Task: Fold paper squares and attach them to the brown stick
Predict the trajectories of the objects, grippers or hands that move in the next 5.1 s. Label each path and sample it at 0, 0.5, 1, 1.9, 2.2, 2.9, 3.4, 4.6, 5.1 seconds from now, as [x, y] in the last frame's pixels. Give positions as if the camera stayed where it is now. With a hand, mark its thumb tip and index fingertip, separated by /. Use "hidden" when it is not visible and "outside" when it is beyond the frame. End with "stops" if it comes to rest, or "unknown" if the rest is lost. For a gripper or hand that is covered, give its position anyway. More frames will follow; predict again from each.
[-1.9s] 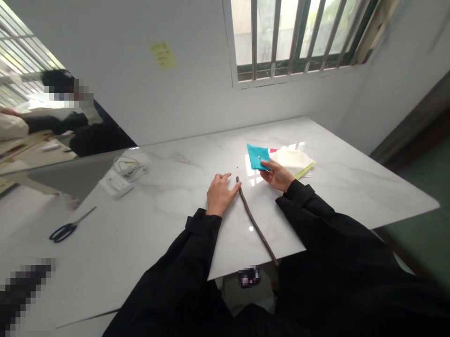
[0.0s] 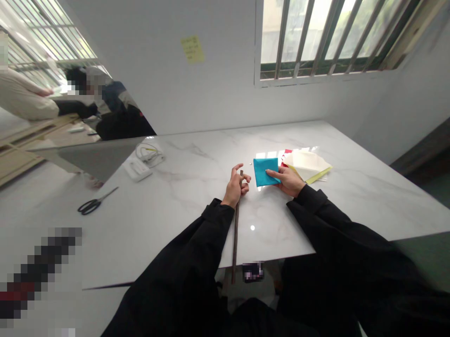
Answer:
blue paper square: [266, 171] [267, 188] [266, 188] [263, 194] [264, 194] [264, 195] [266, 194] [265, 193] [263, 190]
brown stick: [236, 228] [255, 237] [253, 240] [247, 241] [246, 242] [245, 245] [247, 245] [253, 247] [247, 252]
left hand: [244, 170]/[247, 165] [254, 186]/[255, 177] [257, 187]/[259, 178] [259, 190]/[260, 185] [260, 190]/[261, 185] [260, 190]/[261, 185] [261, 191]/[262, 185] [261, 193]/[261, 190] [258, 190]/[260, 189]
right hand: [265, 171]/[265, 170] [265, 187]/[264, 186] [264, 188]/[263, 185] [262, 193]/[264, 189] [262, 193]/[264, 188] [262, 193]/[264, 188] [263, 193]/[264, 189] [263, 193]/[261, 192] [261, 191]/[257, 188]

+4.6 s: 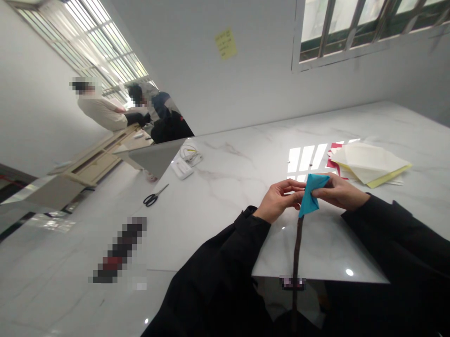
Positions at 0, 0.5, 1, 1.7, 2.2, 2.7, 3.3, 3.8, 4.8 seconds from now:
blue paper square: [311, 194] [308, 190] [298, 180] [296, 179] [294, 175] [268, 161] [275, 147] [273, 144] [290, 149]
brown stick: [297, 253] [289, 257] [270, 242] [280, 241] [282, 236] [298, 217] [301, 193] [295, 191] [295, 206]
left hand: [309, 194]/[306, 190] [305, 190]/[303, 188] [297, 180]/[298, 178] [296, 181]/[297, 174] [293, 177]/[293, 173] [270, 163]/[264, 164] [261, 157]/[265, 159] [291, 175]/[287, 173] [298, 182]/[292, 182]
right hand: [309, 194]/[304, 192] [307, 192]/[300, 187] [300, 182]/[293, 176] [298, 179]/[291, 174] [298, 174]/[293, 172] [295, 203]/[288, 208] [291, 191]/[297, 198] [292, 180]/[293, 190] [310, 159]/[301, 176]

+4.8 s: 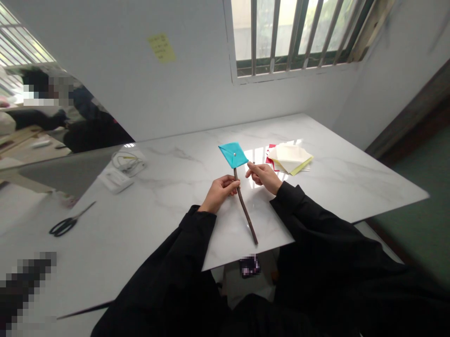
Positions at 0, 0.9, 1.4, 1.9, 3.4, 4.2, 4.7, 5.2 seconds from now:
blue paper square: [233, 154] [238, 155] [214, 150] [208, 164] [228, 173] [231, 168] [232, 167] [235, 165]
brown stick: [243, 203] [243, 205] [241, 190] [244, 196] [249, 223] [233, 229] [215, 232] [223, 228]
left hand: [242, 182]/[239, 182] [243, 183]/[241, 182] [233, 175]/[230, 176] [209, 167]/[208, 170] [227, 169]/[229, 172] [224, 171]/[223, 173] [222, 164]/[220, 172] [236, 171]/[227, 169]
right hand: [248, 161]/[245, 176] [254, 157]/[253, 173] [238, 195]/[240, 199] [242, 201]/[248, 206] [231, 176]/[229, 174] [233, 172]/[232, 170] [233, 170]/[233, 164] [237, 167]/[237, 163]

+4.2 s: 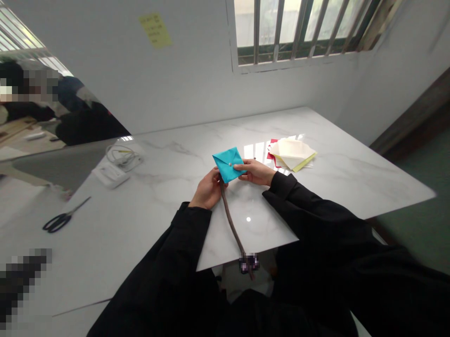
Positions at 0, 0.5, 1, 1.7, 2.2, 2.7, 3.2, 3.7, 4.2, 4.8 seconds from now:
brown stick: [232, 227] [214, 230] [222, 226] [219, 227] [220, 227] [220, 227] [222, 225] [222, 227] [226, 224] [225, 222]
left hand: [222, 167]/[222, 169] [221, 160]/[219, 167] [236, 167]/[226, 165] [237, 166]/[227, 168] [234, 166]/[224, 167] [235, 165]/[224, 168] [235, 167]/[224, 168] [235, 168]/[224, 170] [229, 166]/[220, 167] [222, 160]/[213, 166]
right hand: [232, 168]/[232, 166] [233, 166]/[232, 160] [237, 163]/[237, 158] [237, 165]/[236, 161] [235, 167]/[236, 158] [234, 166]/[235, 158] [233, 167]/[231, 160] [233, 170]/[231, 166] [236, 160]/[236, 158] [239, 155]/[238, 157]

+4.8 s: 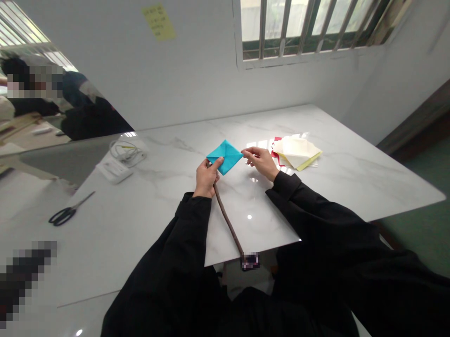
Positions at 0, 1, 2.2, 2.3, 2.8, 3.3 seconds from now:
blue paper square: [225, 157] [222, 156] [233, 156] [236, 155] [237, 155] [231, 154]
brown stick: [227, 219] [228, 220] [222, 226] [225, 225] [219, 228] [222, 225]
left hand: [226, 157]/[216, 163] [229, 161]/[205, 150] [230, 155]/[221, 162] [231, 158]/[221, 157] [239, 161]/[232, 161] [230, 153]/[223, 162]
right hand: [242, 152]/[241, 155] [240, 157]/[239, 155] [242, 155]/[245, 154] [244, 153]/[245, 150] [237, 159]/[242, 148] [236, 164]/[238, 153]

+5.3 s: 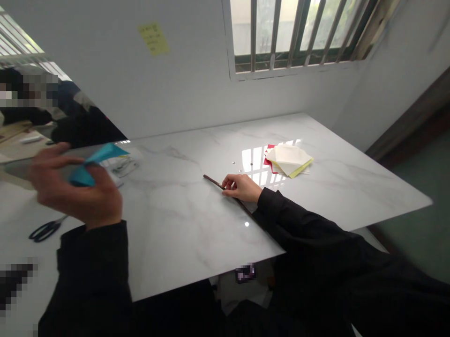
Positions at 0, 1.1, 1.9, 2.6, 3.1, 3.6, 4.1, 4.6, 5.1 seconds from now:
right hand: [224, 193]/[224, 189] [224, 194]/[223, 192] [225, 187]/[223, 186] [225, 187]/[223, 186] [222, 185]/[220, 184] [254, 154]/[253, 148] [272, 161]/[281, 151] [278, 156]/[280, 145] [274, 166]/[278, 149]

